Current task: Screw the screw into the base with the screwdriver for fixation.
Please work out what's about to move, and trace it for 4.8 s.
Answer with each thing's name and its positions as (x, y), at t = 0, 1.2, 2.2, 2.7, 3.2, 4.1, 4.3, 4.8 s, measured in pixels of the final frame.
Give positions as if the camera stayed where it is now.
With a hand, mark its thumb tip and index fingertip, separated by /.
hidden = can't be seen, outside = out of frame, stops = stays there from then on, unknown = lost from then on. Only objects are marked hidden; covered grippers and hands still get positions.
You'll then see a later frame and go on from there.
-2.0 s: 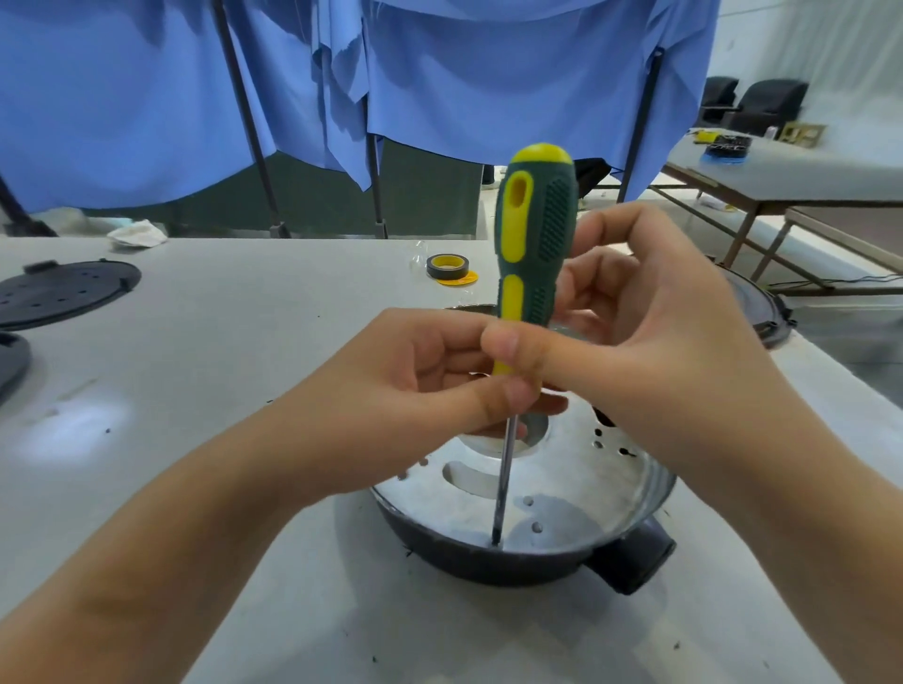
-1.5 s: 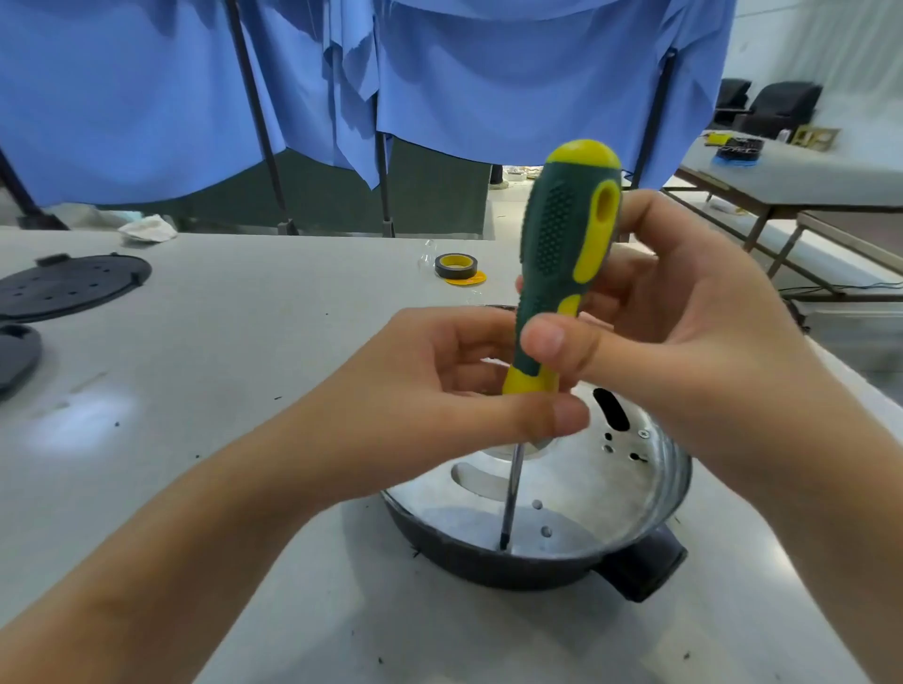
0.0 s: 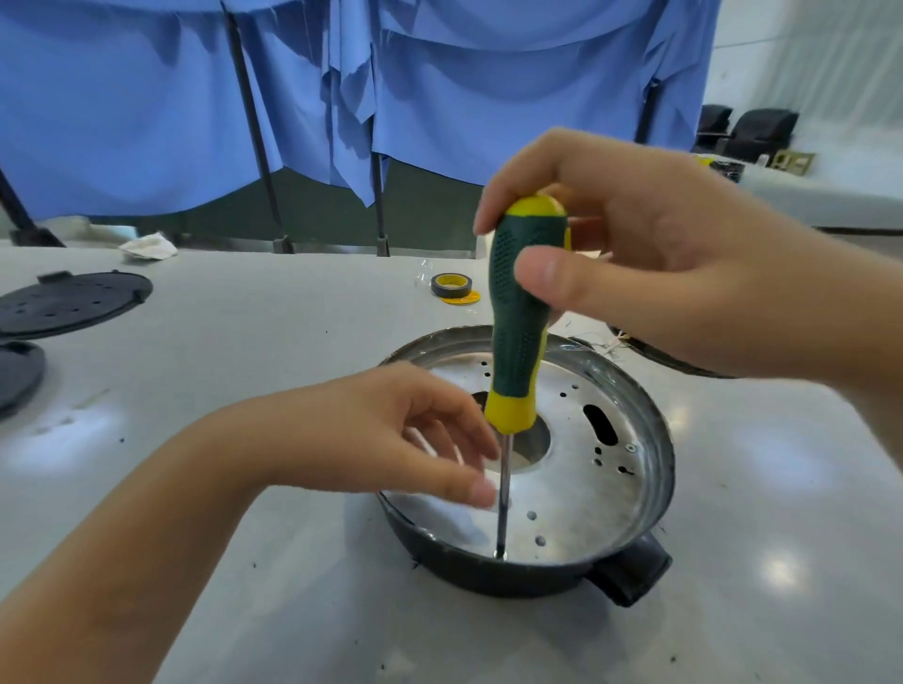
green and yellow screwdriver: (515, 378) hidden (524, 379) (538, 350) (559, 351) (535, 350) (530, 351) (556, 343)
round black base with metal plate: (528, 458) hidden (514, 457) (509, 427) stops

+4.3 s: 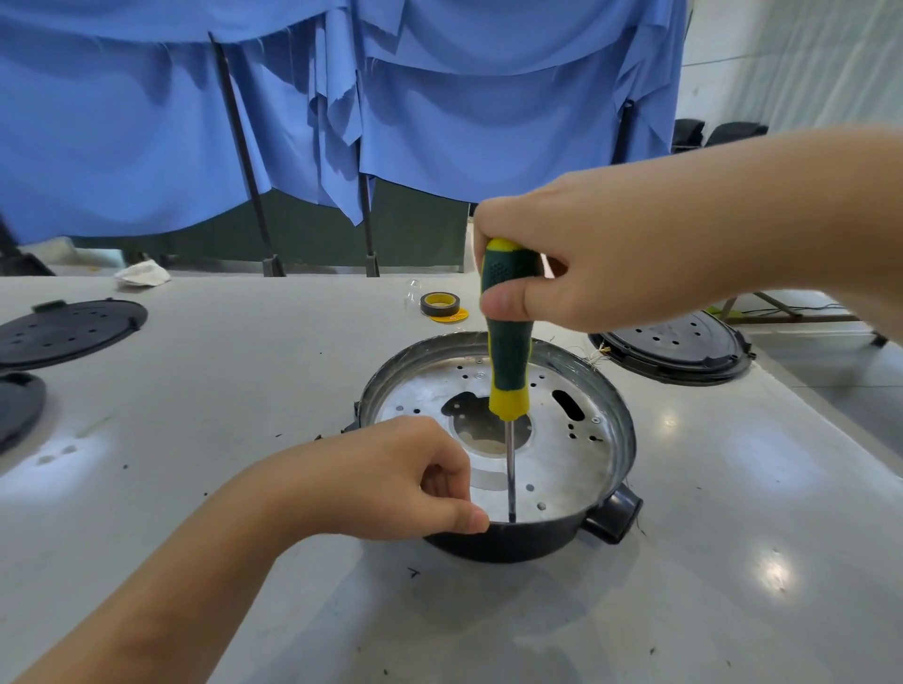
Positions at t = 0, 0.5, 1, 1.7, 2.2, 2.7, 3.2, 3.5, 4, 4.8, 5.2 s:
green and yellow screwdriver: (509, 375) (533, 367) (503, 372) (526, 365) (556, 316) (518, 408) (520, 471) (561, 447) (703, 424) (669, 461) (663, 464)
round black base with metal plate: (497, 441) (497, 442) (497, 438) (494, 440) (500, 429) (491, 435) (498, 427) (504, 425) (517, 429) (488, 417) (484, 422)
small metal nut: hidden hidden hidden hidden hidden (368, 481) (368, 481) (370, 461) hidden hidden hidden
left hand: (493, 512)/(465, 517) (493, 512)/(465, 513) (510, 506)/(479, 517) (515, 508)/(481, 518) (539, 492)/(507, 503) (427, 393)/(424, 412) (379, 459)/(368, 468) (384, 474)/(368, 465) (452, 486)/(437, 464) (508, 488)/(453, 484) (469, 455)/(459, 452)
right hand: (459, 300)/(499, 284) (473, 247)/(589, 261) (461, 287)/(440, 276) (476, 262)/(514, 241) (495, 246)/(521, 206) (465, 455)/(479, 414) (500, 507)/(524, 478) (523, 511)/(537, 468) (621, 351)/(636, 360) (607, 421)/(640, 414) (476, 427)/(478, 415)

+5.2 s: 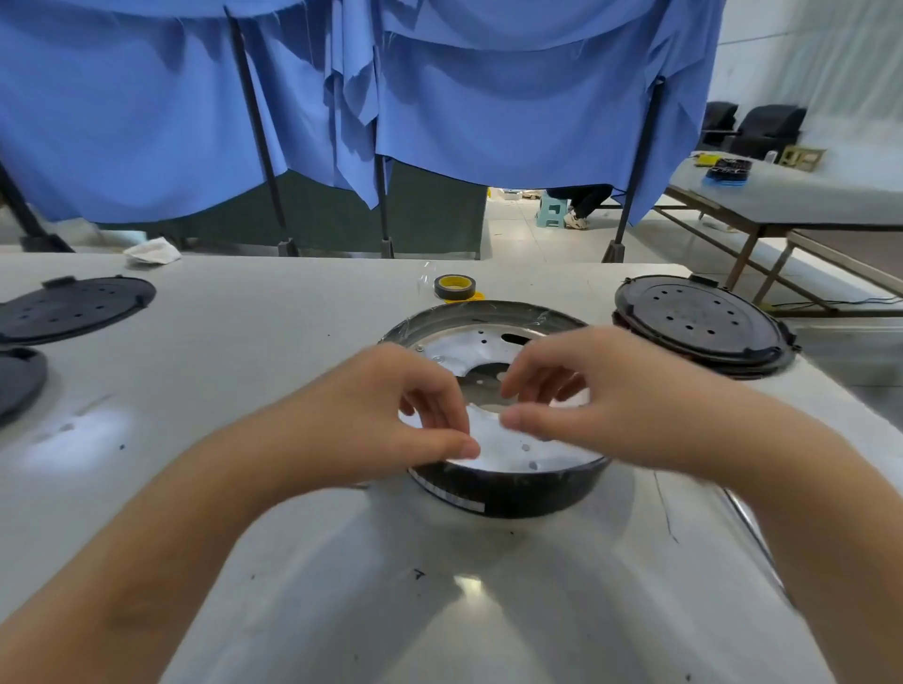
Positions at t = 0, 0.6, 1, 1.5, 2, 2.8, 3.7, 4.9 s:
round black base with metal plate: (501, 412) (498, 408) (498, 407) (501, 405) (506, 403) (486, 307) (478, 308) (545, 364)
left hand: (483, 449)/(472, 445) (423, 424)/(426, 426) (422, 420)/(428, 426) (419, 444)/(450, 439) (457, 476)/(459, 467) (452, 317)/(444, 297) (422, 288)/(433, 276) (534, 387)/(525, 368)
right hand: (492, 417)/(494, 404) (389, 493)/(359, 454) (413, 584)/(395, 541) (419, 560)/(405, 543) (476, 566)/(450, 568) (504, 452)/(491, 435) (453, 376)/(478, 376) (504, 464)/(487, 463)

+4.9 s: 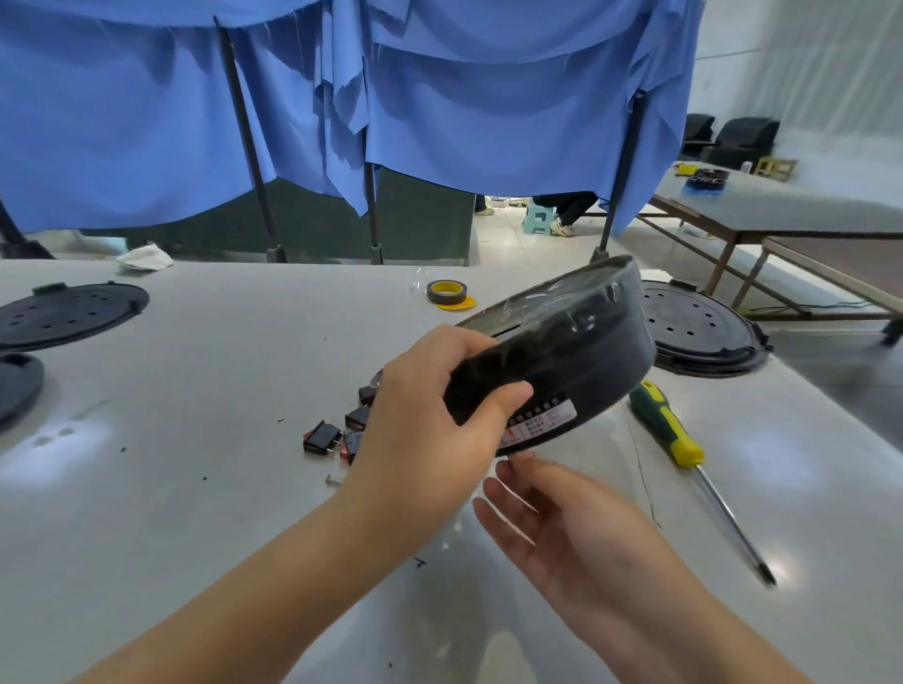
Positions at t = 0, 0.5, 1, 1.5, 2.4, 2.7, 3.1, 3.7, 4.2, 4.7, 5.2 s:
round black base with metal plate: (536, 360) (539, 405) (532, 425) (525, 429) (520, 424) (521, 424) (521, 424) (519, 426) (527, 415) (519, 418) (536, 420)
long silver screw: (333, 481) (333, 481) (333, 481) (332, 480) (331, 477) (361, 472) (406, 463) (486, 448) (487, 470) (484, 479) (488, 483)
left hand: (526, 381)/(518, 363) (545, 452)/(543, 430) (549, 500)/(529, 497) (534, 505)/(515, 506) (413, 394)/(420, 396) (416, 394)/(421, 398) (415, 391)/(423, 396) (459, 474)/(460, 463) (481, 471)/(451, 472) (483, 448)/(464, 461) (504, 462)/(502, 473)
right hand: (499, 455)/(483, 455) (506, 504)/(491, 501) (549, 521)/(508, 507) (573, 626)/(490, 555) (345, 570)/(342, 528) (352, 513)/(333, 534) (392, 535)/(357, 517) (485, 437)/(475, 425) (485, 461)/(486, 462) (512, 451)/(499, 427) (656, 367)/(667, 372)

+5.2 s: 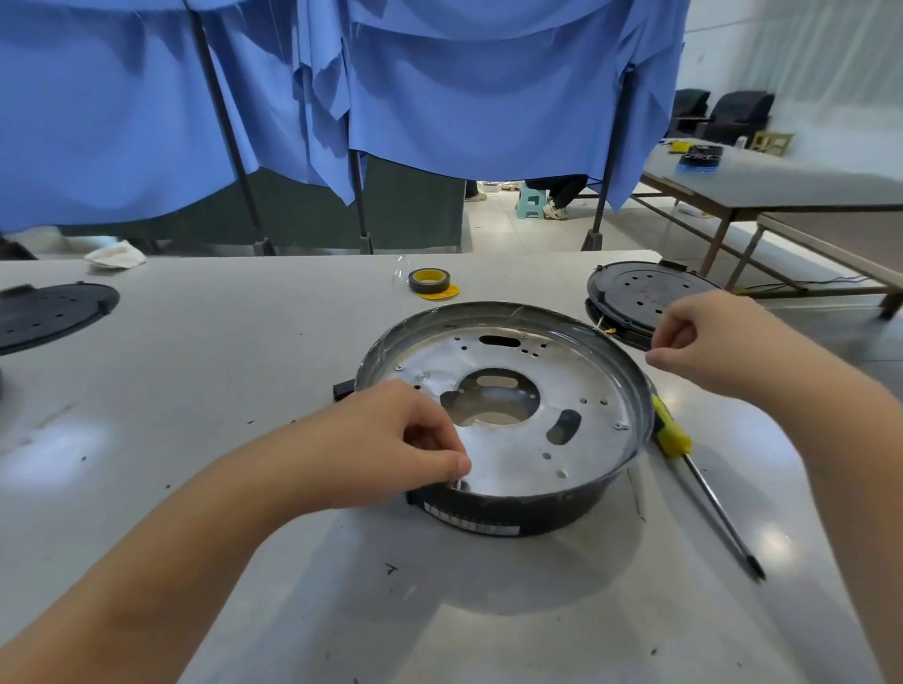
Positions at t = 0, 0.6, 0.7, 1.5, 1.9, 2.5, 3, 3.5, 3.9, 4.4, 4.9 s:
green and yellow screwdriver: (676, 443) (677, 442) (678, 443) (588, 298) (503, 291) (478, 317) (459, 319) (478, 324) (464, 323) (469, 323) (476, 325)
left hand: (476, 460)/(475, 471) (477, 473)/(464, 478) (480, 475)/(462, 479) (480, 475)/(460, 476) (476, 471)/(465, 475) (447, 447)/(473, 447) (456, 440)/(491, 435) (496, 412)/(508, 372) (493, 417)/(497, 400) (488, 407)/(498, 367) (489, 413)/(492, 405)
right hand: (641, 353)/(652, 357) (636, 418)/(655, 374) (635, 413)/(651, 377) (585, 222)/(592, 186) (500, 234)/(510, 186) (489, 273)/(481, 213) (455, 292)/(463, 217) (415, 312)/(469, 257) (408, 315)/(443, 281) (451, 323)/(455, 268) (443, 305)/(453, 259)

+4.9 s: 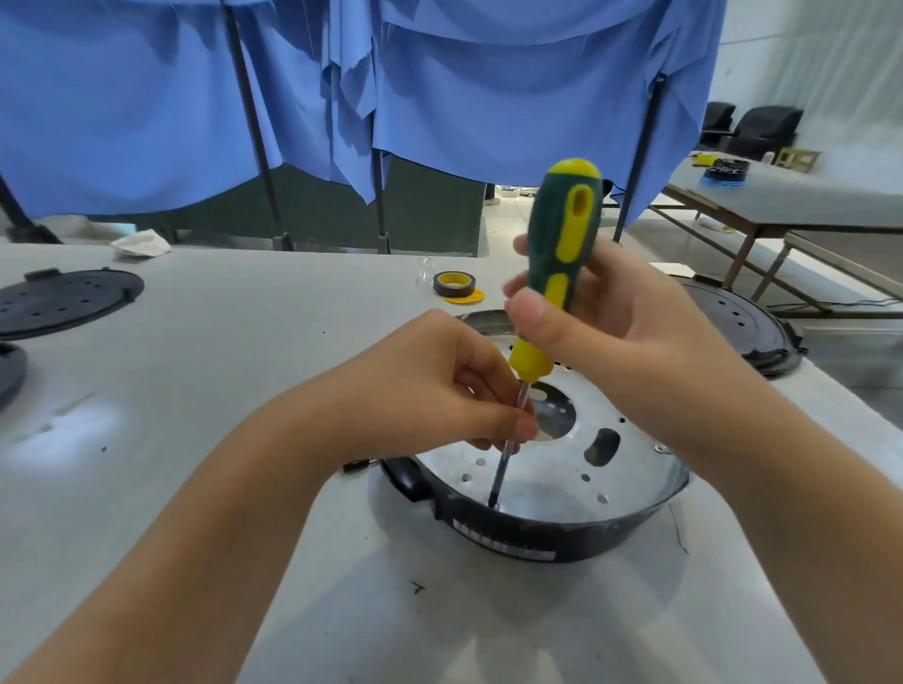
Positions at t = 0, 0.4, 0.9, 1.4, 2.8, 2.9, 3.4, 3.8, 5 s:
left hand: (533, 431)/(538, 423) (518, 426)/(539, 424) (555, 412)/(533, 362) (574, 411)/(562, 355) (588, 407)/(563, 335) (586, 412)/(551, 328) (572, 393)/(558, 295) (531, 368)/(526, 254) (578, 411)/(560, 260)
right hand: (503, 316)/(509, 266) (522, 343)/(503, 286) (490, 340)/(516, 301) (491, 342)/(521, 262) (507, 329)/(528, 258) (501, 328)/(529, 268) (517, 322)/(514, 245) (534, 283)/(541, 226) (483, 340)/(505, 269)

